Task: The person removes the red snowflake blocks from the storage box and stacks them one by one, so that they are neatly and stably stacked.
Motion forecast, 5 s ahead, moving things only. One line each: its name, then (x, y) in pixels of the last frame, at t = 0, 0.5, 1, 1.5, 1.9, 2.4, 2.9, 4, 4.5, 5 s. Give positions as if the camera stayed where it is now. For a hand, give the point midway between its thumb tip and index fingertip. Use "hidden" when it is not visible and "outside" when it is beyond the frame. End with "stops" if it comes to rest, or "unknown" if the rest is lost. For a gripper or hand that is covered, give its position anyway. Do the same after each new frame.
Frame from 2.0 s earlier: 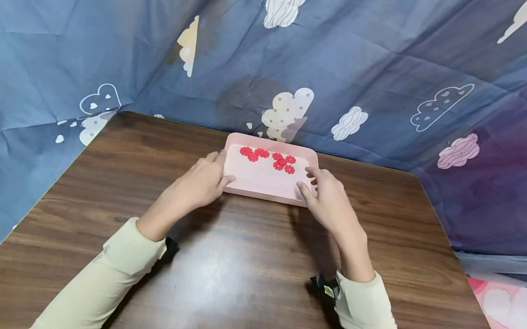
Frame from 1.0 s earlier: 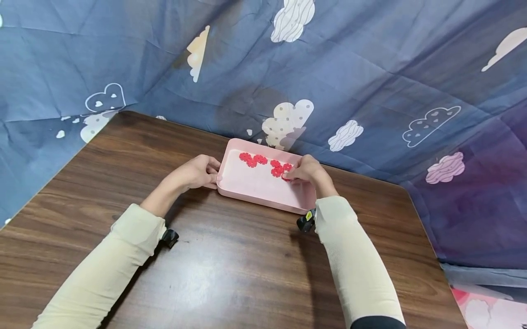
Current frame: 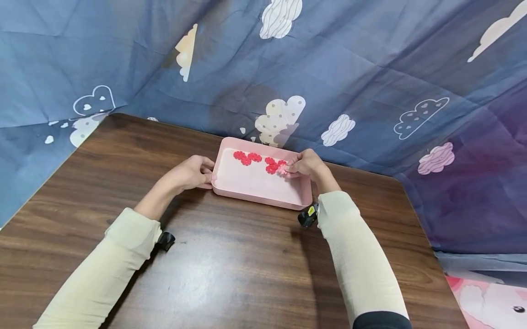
red snowflake block: (282, 170) (301, 164) (326, 179) (326, 187) stops
red snowflake block: (274, 166) (274, 166) (274, 166) (274, 166) (274, 166) (274, 166) (274, 166) (280, 163) (305, 164) (327, 184)
right hand: (297, 170) (313, 166) (338, 181) (338, 188) (338, 187) (317, 164) (288, 164) (291, 161) (316, 163) (341, 184)

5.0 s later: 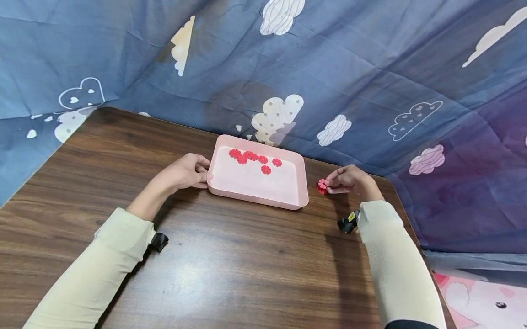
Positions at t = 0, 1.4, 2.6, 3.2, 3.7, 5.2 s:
red snowflake block: (266, 169) (266, 169) (264, 170) (266, 170) (280, 165) (321, 189)
right hand: (336, 184) (318, 169) (273, 170) (276, 170) (290, 162) (333, 189)

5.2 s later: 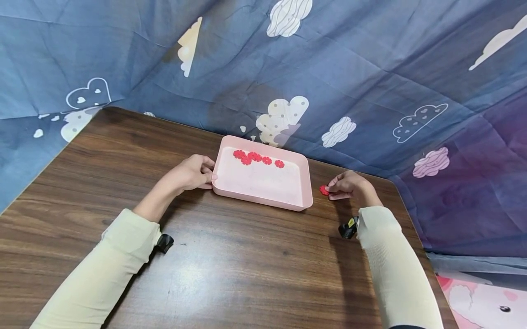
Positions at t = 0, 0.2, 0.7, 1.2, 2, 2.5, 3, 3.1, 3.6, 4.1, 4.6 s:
red snowflake block: (279, 164) (279, 164) (279, 164) (279, 164) (274, 176) (278, 173) (300, 171) (307, 170) (326, 180) (327, 189) (324, 190)
right hand: (337, 191) (336, 190) (330, 178) (297, 162) (281, 174) (288, 170) (308, 169) (314, 170) (335, 178) (340, 188) (336, 190)

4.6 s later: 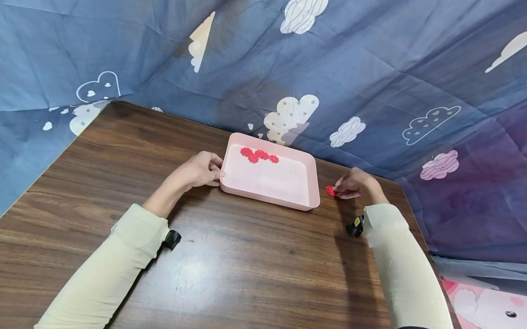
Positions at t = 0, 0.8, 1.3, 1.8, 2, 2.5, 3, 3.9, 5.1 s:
red snowflake block: (274, 159) (274, 159) (274, 159) (278, 167) (280, 168) (285, 169) (303, 166) (335, 184) (330, 189)
right hand: (343, 190) (328, 170) (288, 165) (286, 170) (287, 170) (293, 168) (312, 165) (347, 182) (338, 182)

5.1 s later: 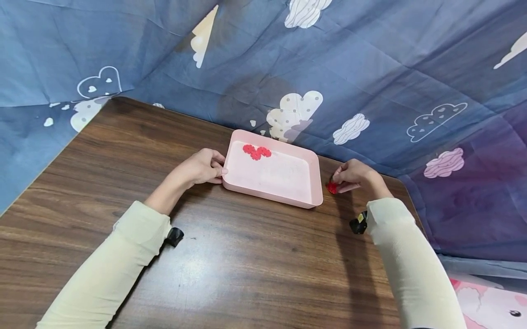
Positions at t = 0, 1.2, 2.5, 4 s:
red snowflake block: (267, 153) (258, 155) (279, 155) (338, 182)
right hand: (341, 180) (271, 157) (290, 156) (351, 182)

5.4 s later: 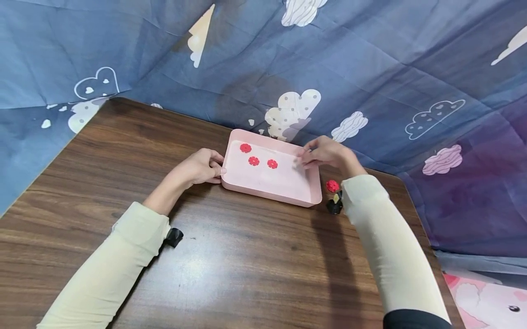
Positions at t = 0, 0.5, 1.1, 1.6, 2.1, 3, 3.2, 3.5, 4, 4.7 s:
red snowflake block: (273, 164) (270, 162) (273, 161) (279, 161) (299, 160) (335, 175) (335, 179) (334, 183) stops
right hand: (308, 160) (279, 163) (282, 163) (288, 160) (308, 159) (345, 174) (345, 179) (345, 181) (345, 182) (323, 163)

